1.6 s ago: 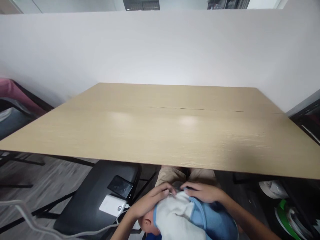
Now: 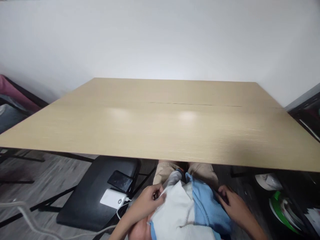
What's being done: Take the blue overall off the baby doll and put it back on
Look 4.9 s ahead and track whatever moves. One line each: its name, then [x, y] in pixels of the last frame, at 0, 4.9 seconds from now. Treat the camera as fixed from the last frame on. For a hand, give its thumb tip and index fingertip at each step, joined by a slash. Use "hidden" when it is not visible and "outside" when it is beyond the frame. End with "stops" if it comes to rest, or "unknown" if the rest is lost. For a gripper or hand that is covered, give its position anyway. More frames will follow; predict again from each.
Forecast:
baby doll in white outfit: [180, 215] [188, 141]
blue fleece overall: [209, 208] [209, 173]
left hand: [166, 194]/[162, 199] [177, 95]/[191, 98]
right hand: [217, 194]/[219, 195] [198, 122]/[196, 125]

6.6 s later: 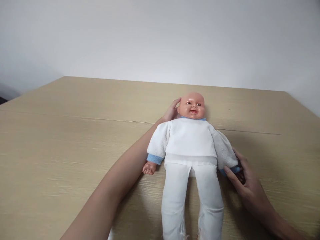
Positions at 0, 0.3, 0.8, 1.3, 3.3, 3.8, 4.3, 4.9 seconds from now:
baby doll in white outfit: [191, 157] [192, 156] [192, 156] [192, 156] [193, 150] stops
right hand: [225, 166]/[228, 149] [224, 167]/[227, 151] [224, 167]/[226, 152] [224, 167]/[227, 151] outside outside unknown

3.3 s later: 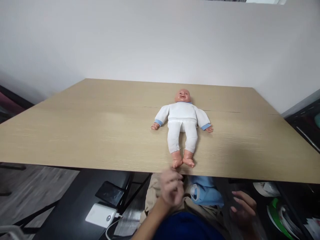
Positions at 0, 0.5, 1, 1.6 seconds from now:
blue fleece overall: [206, 193] [205, 192] [203, 197] [181, 197]
left hand: [180, 182]/[179, 182] [196, 181]/[191, 173] [192, 204]/[189, 193] [187, 193]/[190, 177]
right hand: [231, 200]/[234, 198] [221, 192]/[211, 194] unknown

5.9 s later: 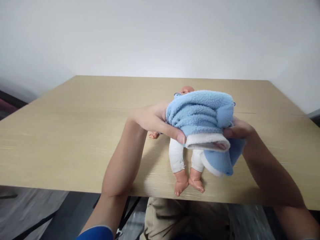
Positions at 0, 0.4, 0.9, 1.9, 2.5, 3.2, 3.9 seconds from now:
blue fleece overall: [204, 127] [207, 143] [201, 176] [195, 166] [188, 172] [188, 164] [189, 159]
left hand: [186, 148]/[182, 141] [194, 158]/[194, 151] [183, 175]/[183, 166] [178, 169]/[176, 165] [173, 177]/[173, 174] [171, 169]/[166, 158] [170, 160]/[166, 143]
right hand: [221, 141]/[199, 135] [209, 159]/[193, 135] unknown

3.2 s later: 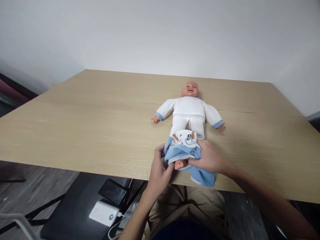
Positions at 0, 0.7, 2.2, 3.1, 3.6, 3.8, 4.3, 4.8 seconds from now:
blue fleece overall: [189, 155] [190, 150] [195, 152] [196, 153] [195, 151] [196, 150] [194, 148] [196, 156]
left hand: [173, 157]/[169, 148] [172, 150]/[170, 135] [194, 154]/[191, 149] [195, 147]/[194, 147] [184, 158]/[188, 154] [184, 160]/[191, 156] [187, 157]/[192, 153] [195, 155]/[191, 151]
right hand: [189, 159]/[189, 156] [195, 150]/[191, 139] [211, 139]/[201, 139] [213, 160]/[207, 158] [212, 157]/[199, 154] [213, 161]/[198, 154] [212, 160]/[196, 150] [196, 162]/[196, 156]

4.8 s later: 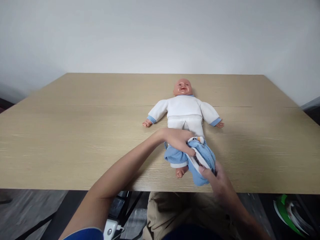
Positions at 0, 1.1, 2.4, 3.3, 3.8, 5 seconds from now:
blue fleece overall: [195, 159] [200, 167] [199, 163] [190, 152] [189, 146] [188, 138]
left hand: [194, 158]/[189, 154] [195, 160]/[198, 152] [193, 165]/[197, 150] [177, 157]/[178, 142] [173, 141]/[174, 140] [174, 123]/[172, 123]
right hand: [196, 165]/[196, 158] [205, 171]/[205, 161] [201, 168]/[201, 162] [212, 152]/[211, 148] [204, 133]/[202, 134] [201, 123]/[204, 123]

